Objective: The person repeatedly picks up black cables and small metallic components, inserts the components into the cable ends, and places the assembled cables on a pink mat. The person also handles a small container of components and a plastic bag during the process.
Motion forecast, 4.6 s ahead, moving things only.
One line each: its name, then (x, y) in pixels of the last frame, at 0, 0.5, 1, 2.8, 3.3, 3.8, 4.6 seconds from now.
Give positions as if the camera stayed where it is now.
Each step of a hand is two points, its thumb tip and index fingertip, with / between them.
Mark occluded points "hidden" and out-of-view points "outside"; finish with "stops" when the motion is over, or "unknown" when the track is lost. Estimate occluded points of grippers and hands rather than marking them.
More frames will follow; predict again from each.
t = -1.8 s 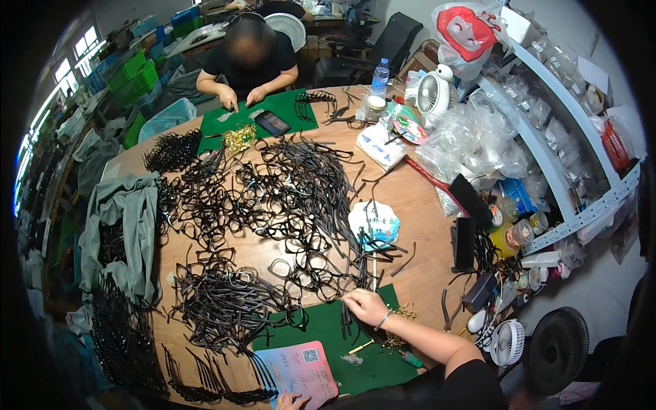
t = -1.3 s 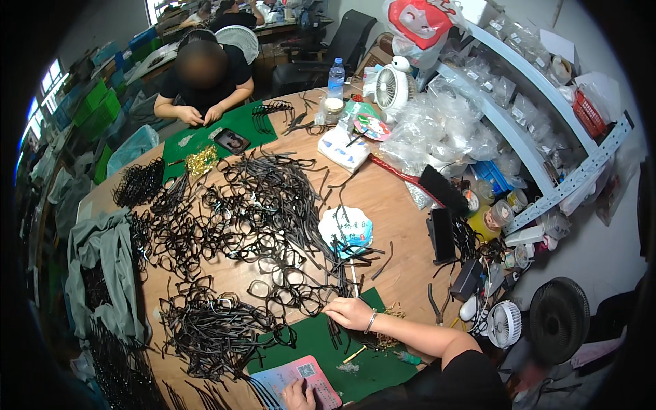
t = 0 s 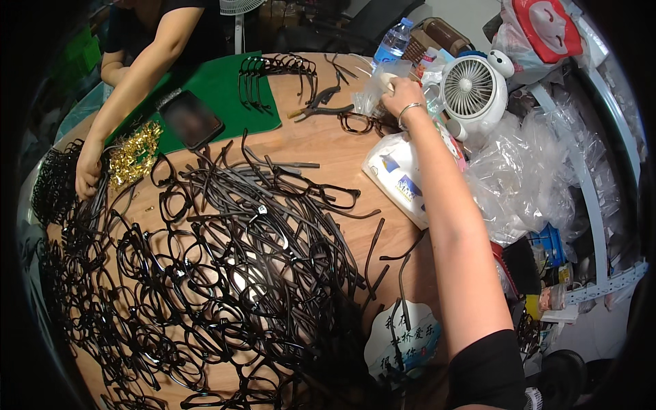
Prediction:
clear jar of small screws: (386, 90) (391, 95) (411, 82) hidden outside outside outside
white round jar lid: (388, 81) (394, 86) (412, 74) hidden (445, 376) (457, 400) (457, 400)
right hand: (384, 95)/(389, 84) (378, 91)/(404, 81) (395, 87)/(431, 72) unknown

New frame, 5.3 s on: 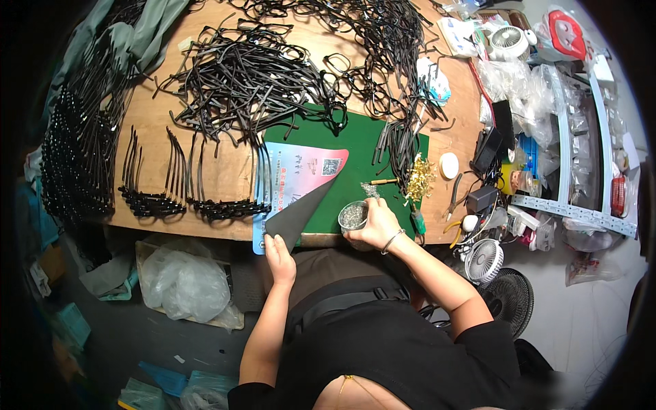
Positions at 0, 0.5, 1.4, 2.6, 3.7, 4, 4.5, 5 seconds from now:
clear jar of small screws: (354, 216) (351, 213) (388, 222) (398, 231) (389, 174) (379, 175) (366, 130) (398, 112)
white round jar lid: (449, 166) (449, 166) (449, 166) (449, 166) (446, 144) (416, 149) (382, 117) (414, 105)
left hand: (277, 236)/(281, 231) (281, 236)/(286, 238) (334, 231)/(324, 199) (344, 197)/(344, 190) (393, 203)/(382, 146) (392, 194)/(385, 138) (376, 142)/(357, 98) (409, 137)/(394, 88)
right hand: (347, 236)/(368, 205) (350, 230)/(366, 201) (374, 240)/(401, 201) (385, 247)/(408, 214) (434, 161)/(442, 128) (397, 183)/(397, 140) (412, 147)/(399, 143) (399, 115)/(403, 86)

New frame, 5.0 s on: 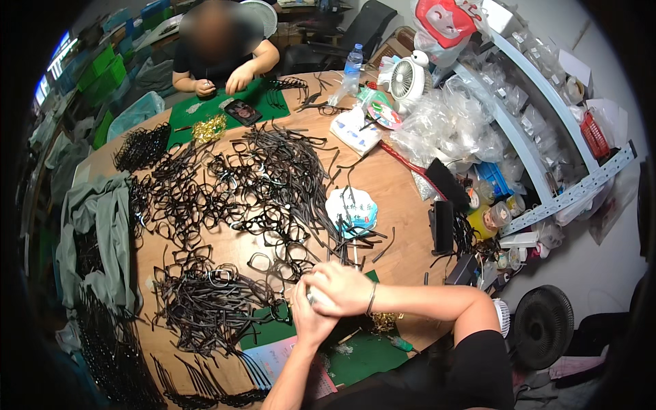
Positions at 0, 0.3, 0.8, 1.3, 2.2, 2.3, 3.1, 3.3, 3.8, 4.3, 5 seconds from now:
clear jar of small screws: (315, 300) (372, 177) (379, 165) (387, 168) stops
white round jar lid: (320, 295) (379, 167) (383, 158) (392, 164) (392, 164) (392, 164) (392, 164) (392, 164) (392, 164) (392, 164) hidden
green-handled screwdriver: (401, 343) (401, 343) (399, 341) (398, 340) (370, 363) (362, 363) (372, 359) (366, 363) (368, 359) (370, 361) (378, 353)
left hand: (340, 306)/(302, 278) (312, 327)/(287, 303) (320, 391)/(304, 374) (323, 384)/(303, 366) (320, 393)/(306, 381) (327, 398)/(309, 384) (152, 292)/(152, 289) (148, 300)/(149, 302) (183, 298)/(186, 303) (166, 298)/(165, 298) (295, 396)/(298, 388)
right hand: (316, 305)/(306, 278) (371, 166)/(382, 155) (383, 168)/(394, 155) (395, 340)/(398, 333) (357, 359)/(361, 354) (355, 359)/(358, 355) (363, 356)/(366, 353) (358, 359)/(362, 357) (362, 355)/(365, 353) (363, 357)/(366, 356) (367, 353)/(371, 348)

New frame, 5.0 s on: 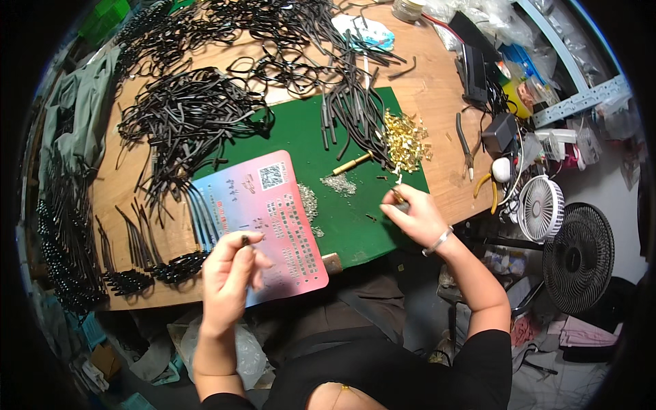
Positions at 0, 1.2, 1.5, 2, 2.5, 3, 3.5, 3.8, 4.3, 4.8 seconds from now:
green-handled screwdriver: (401, 202) (371, 251) (357, 243) (349, 241) (372, 225) (381, 210) (390, 207) (383, 216) (380, 217) (361, 231)
black eyeglass temple arms: (246, 241) (339, 275) (331, 277) (328, 271) (314, 254) (320, 248) (320, 248) (319, 247) (305, 248) (309, 245)
left hand: (246, 248)/(257, 237) (340, 284)/(348, 268) (334, 283)/(341, 269) (331, 273)/(341, 253) (316, 262)/(319, 245) (315, 260)/(319, 243) (315, 259)/(319, 243) (315, 260)/(319, 243) (301, 260)/(306, 246) (310, 253)/(308, 237)
right hand: (383, 208)/(389, 203) (349, 268)/(355, 266) (337, 269)/(343, 263) (329, 263)/(336, 239) (363, 242)/(369, 207) (366, 223)/(359, 201) (376, 224)/(368, 202) (374, 226)/(362, 208) (374, 228)/(358, 208) (333, 267)/(318, 249)

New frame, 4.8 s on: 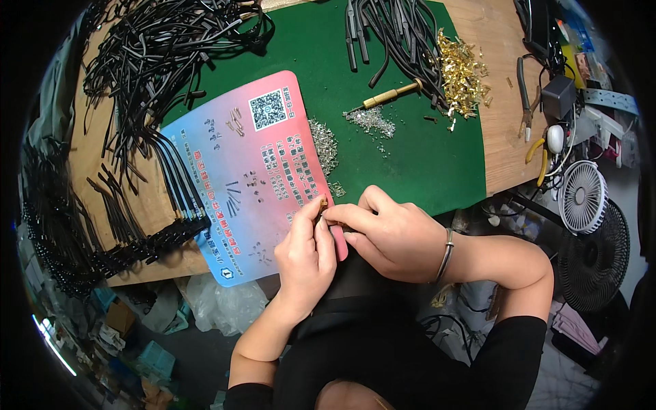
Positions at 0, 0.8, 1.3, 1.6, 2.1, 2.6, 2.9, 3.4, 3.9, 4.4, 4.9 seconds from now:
green-handled screwdriver: (392, 189) (347, 218) (399, 188) (414, 189) (440, 113) (413, 215) (387, 214) (385, 233) (400, 194) (411, 162) (381, 191)
black eyeglass temple arms: (321, 212) (321, 210) (340, 159) (334, 43) (323, 10) stops
black eyeglass temple arms: hidden hidden hidden hidden (292, 166) (347, 252) (343, 256) (345, 273) (322, 218) (317, 223) (312, 211)
left hand: (321, 217)/(319, 196) (318, 215)/(319, 193) (343, 166)/(335, 149) (338, 50)/(317, 54) (322, 220)/(296, 170) (348, 259)/(355, 242) (350, 257)/(354, 237) (357, 264)/(351, 231) (324, 215)/(329, 194) (318, 224)/(325, 202) (314, 218)/(320, 195)
right hand: (353, 240)/(333, 216) (338, 227)/(329, 210) (392, 201)/(391, 168) (398, 200)/(397, 171) (424, 120)/(435, 116) (381, 242)/(382, 239) (361, 247)/(366, 239) (365, 268)/(369, 254) (397, 183)/(393, 148) (391, 174)/(387, 145) (405, 174)/(384, 140)

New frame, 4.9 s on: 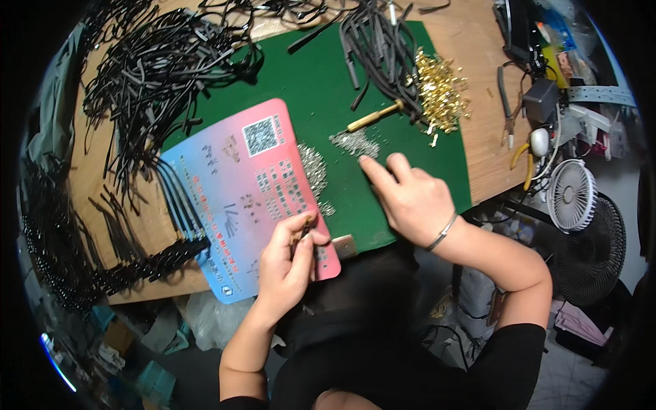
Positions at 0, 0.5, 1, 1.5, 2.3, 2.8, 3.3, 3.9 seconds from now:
green-handled screwdriver: (368, 208) (336, 241) (333, 236) (330, 232) (319, 101) (362, 39) hidden hidden
black eyeglass temple arms: (305, 230) (308, 235) (308, 233) (311, 229) (286, 286) (285, 264) (279, 247) (260, 230)
black eyeglass front frame: hidden hidden hidden hidden hidden (322, 49) (295, 72) (306, 260)
left hand: (307, 237)/(312, 214) (306, 239)/(307, 214) (305, 239)/(306, 211) (307, 237)/(309, 209) (278, 238)/(285, 217) (300, 240)/(302, 236) (277, 225)/(277, 222) (278, 213)/(273, 209)
right hand: (391, 191)/(369, 160) (340, 252)/(319, 231) (337, 254)/(324, 233) (326, 240)/(319, 227) (314, 113)/(326, 107) (366, 50)/(372, 47) (305, 88)/(305, 83) (342, 281)/(339, 279)

